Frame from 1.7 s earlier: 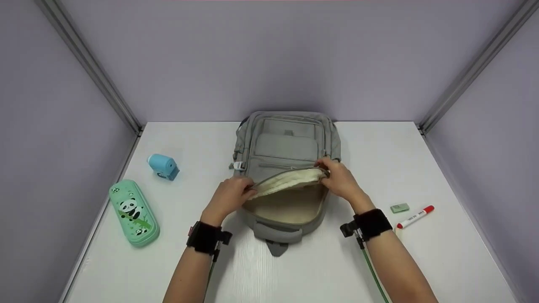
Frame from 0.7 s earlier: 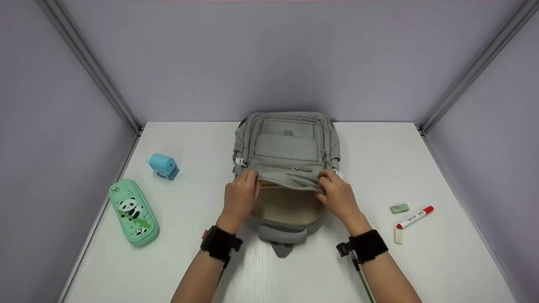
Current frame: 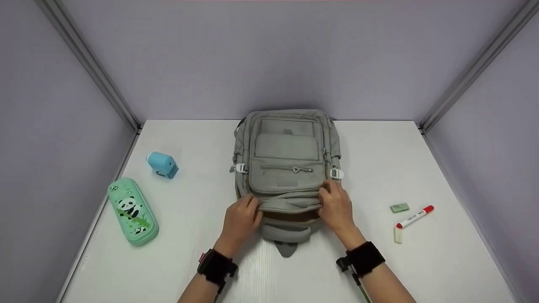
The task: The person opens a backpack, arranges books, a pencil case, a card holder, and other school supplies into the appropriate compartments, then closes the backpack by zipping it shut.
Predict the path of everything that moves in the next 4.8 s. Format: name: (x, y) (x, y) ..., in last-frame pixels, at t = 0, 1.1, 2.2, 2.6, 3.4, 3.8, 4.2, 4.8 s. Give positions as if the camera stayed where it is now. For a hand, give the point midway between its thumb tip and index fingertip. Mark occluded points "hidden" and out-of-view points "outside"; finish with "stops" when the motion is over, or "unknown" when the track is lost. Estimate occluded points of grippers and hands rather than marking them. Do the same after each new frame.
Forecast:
left hand: (257, 206) (229, 170) (235, 174) (234, 176) (233, 194) (229, 201) (236, 209) (250, 218)
right hand: (324, 199) (276, 190) (272, 191) unknown

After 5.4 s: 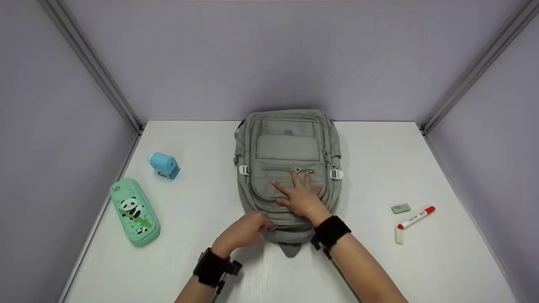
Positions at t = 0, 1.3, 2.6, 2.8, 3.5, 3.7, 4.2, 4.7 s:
left hand: (269, 229) (273, 216) (277, 220) (277, 220) (277, 221) (277, 222) (277, 224) (275, 226)
right hand: (274, 191) (282, 221) (323, 219) (330, 216) (343, 200) (345, 195) (346, 183) (345, 173)

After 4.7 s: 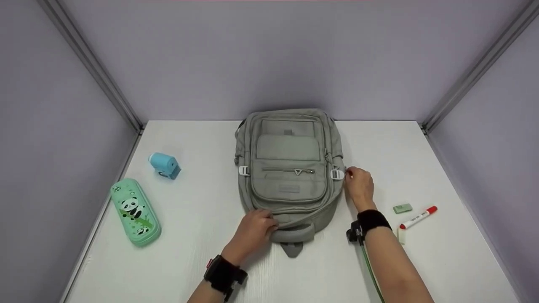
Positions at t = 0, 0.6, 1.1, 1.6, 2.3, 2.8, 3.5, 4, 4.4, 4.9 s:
left hand: (276, 226) (276, 228) (278, 220) (281, 208) (286, 216) (285, 211) (284, 211) unknown
right hand: (346, 172) (346, 166) (347, 163) (329, 163) (327, 160) (330, 163) (337, 182) (338, 199) (336, 206) (316, 217)

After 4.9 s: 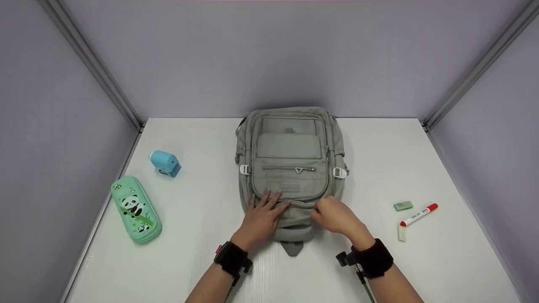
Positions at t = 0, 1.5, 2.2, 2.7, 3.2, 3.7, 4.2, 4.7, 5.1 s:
left hand: (284, 208) (298, 212) (298, 210) (302, 210) (299, 211) (300, 208) (286, 209) (270, 207) (251, 202)
right hand: (317, 215) (298, 218) (302, 220) (309, 202) (307, 206) (309, 202) (309, 200) (311, 204) (310, 206)

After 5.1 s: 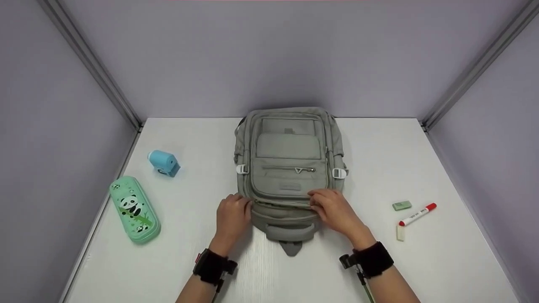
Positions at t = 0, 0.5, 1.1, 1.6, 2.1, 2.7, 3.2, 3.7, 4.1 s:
left hand: (250, 202) (254, 200) (250, 200) (239, 182) (237, 167) (236, 154) (241, 153) (265, 176) (271, 186)
right hand: (309, 206) (279, 206) (276, 201) (277, 204) (278, 204) (279, 204) (279, 200) (280, 193) (279, 191)

